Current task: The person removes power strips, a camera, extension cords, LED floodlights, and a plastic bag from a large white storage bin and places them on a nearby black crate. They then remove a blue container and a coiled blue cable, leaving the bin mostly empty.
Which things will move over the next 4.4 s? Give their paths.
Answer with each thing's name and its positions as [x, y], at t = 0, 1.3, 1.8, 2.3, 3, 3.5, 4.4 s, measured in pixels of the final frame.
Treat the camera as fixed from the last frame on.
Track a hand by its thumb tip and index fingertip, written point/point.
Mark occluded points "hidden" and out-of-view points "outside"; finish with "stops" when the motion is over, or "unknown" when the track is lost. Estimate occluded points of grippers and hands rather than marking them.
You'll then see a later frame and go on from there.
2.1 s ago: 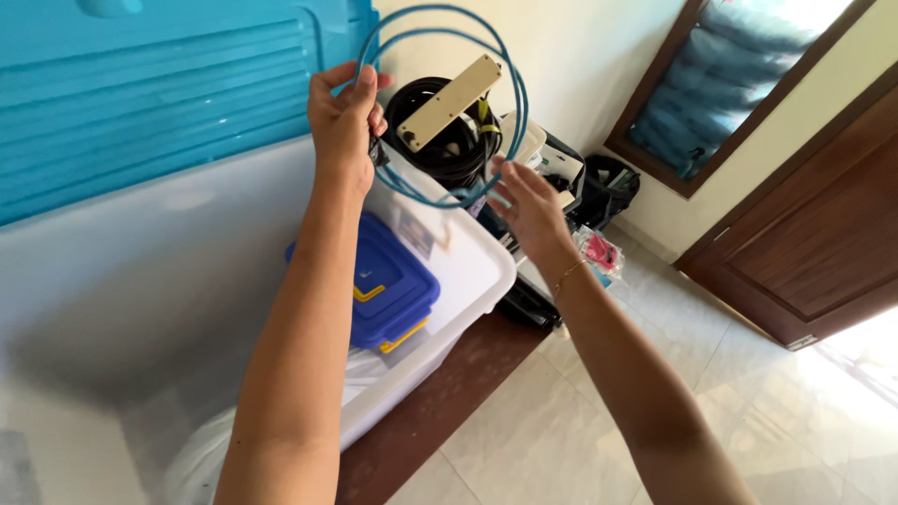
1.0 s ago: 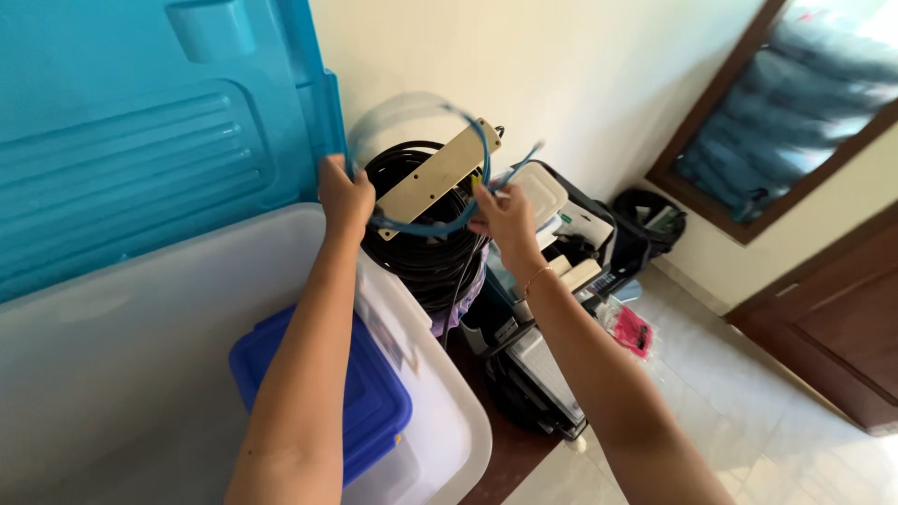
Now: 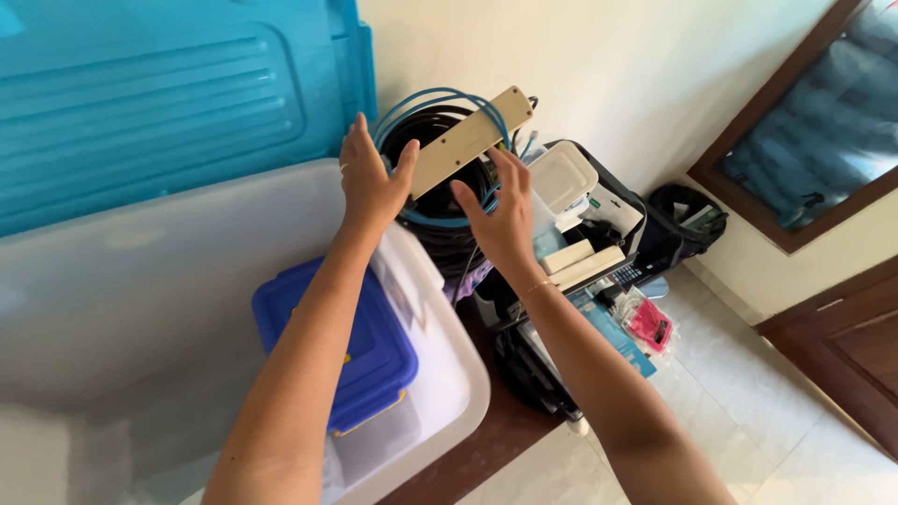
left hand: [413, 148]/[357, 116] outside/[260, 484] outside/[225, 489] outside outside outside/[197, 498] [196, 395]/[183, 388]
right hand: [456, 184]/[493, 147] outside/[272, 474] [216, 502]/[252, 487] outside outside/[267, 501] outside/[228, 487] [200, 430]/[232, 442]

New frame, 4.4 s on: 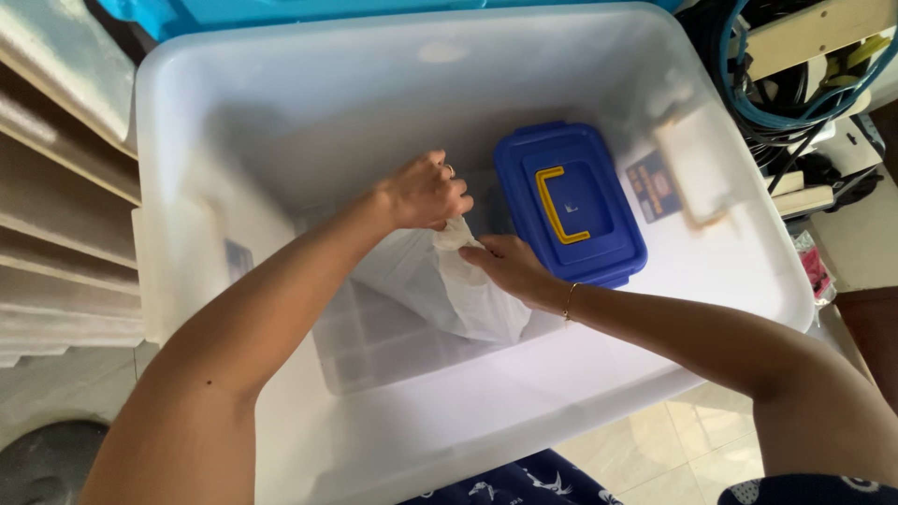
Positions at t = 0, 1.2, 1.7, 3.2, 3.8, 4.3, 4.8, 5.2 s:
white plastic bag with contents: [442, 283] [428, 259] [436, 255] [670, 316] outside outside [777, 389] [698, 347]
left hand: [442, 216]/[439, 204] [336, 252]/[345, 261] [354, 244]/[392, 242] [659, 154]/[641, 168] outside outside [753, 338]/[763, 345] [658, 299]/[663, 308]
right hand: [462, 250]/[479, 271] [423, 288]/[434, 208] [428, 268]/[438, 214] [818, 273]/[741, 234] outside outside [845, 399]/[834, 364] [734, 347]/[763, 303]

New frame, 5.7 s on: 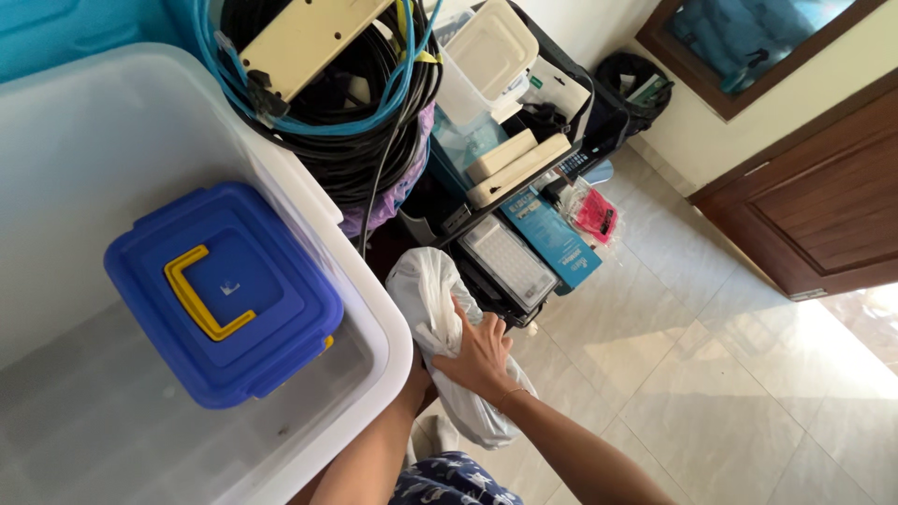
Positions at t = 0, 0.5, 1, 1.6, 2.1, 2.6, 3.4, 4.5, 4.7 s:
white plastic bag with contents: [452, 346] [440, 337] [432, 330] [436, 328] outside stops
blue container with yellow handle: [224, 293] [224, 293] [224, 293] [224, 293] [224, 293] [224, 293] [224, 293] [224, 293] [233, 327]
left hand: [421, 312]/[446, 316] [393, 321]/[415, 323] [377, 325]/[398, 326] [390, 301]/[388, 298] [482, 313]/[462, 245] outside/[523, 368] outside [78, 323]/[121, 307] [142, 326]/[132, 309]
right hand: [437, 363]/[453, 295] [428, 361]/[435, 292] [415, 351]/[418, 281] [409, 331]/[424, 273] [574, 259]/[511, 233] [640, 409]/[570, 337] outside [121, 353]/[180, 303] [183, 343]/[228, 283]

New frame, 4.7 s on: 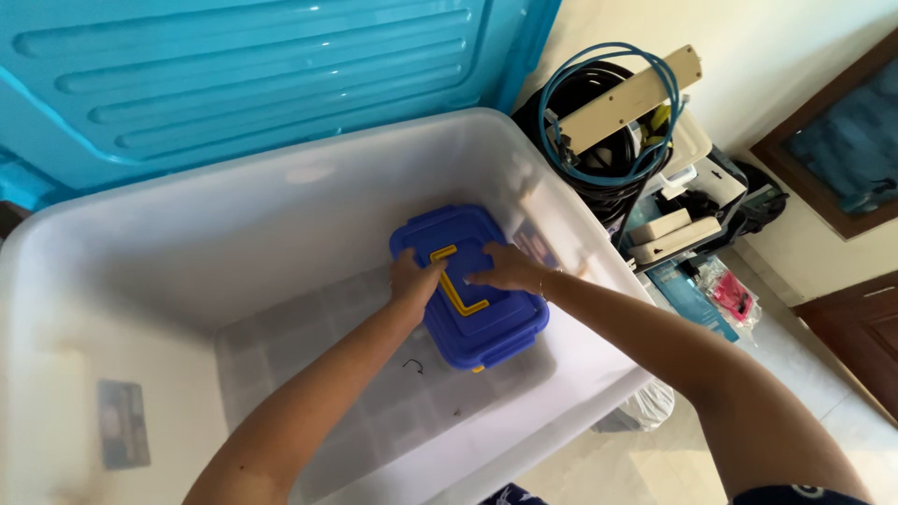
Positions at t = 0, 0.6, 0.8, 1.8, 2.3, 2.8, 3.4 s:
blue container with yellow handle: [469, 286] [466, 295] [447, 302] [433, 310] [411, 308] [398, 314] [401, 299]
left hand: [445, 263]/[423, 255] [424, 297]/[402, 294] [404, 302]/[390, 300] [367, 278]/[344, 275] [336, 267]/[328, 264] [343, 269]/[323, 289] [336, 262]/[315, 287]
right hand: [466, 281]/[483, 250] [474, 290]/[497, 247] [470, 289]/[485, 250] [467, 293]/[479, 274] [471, 300]/[473, 278] [464, 292]/[473, 315] [462, 266]/[477, 275]

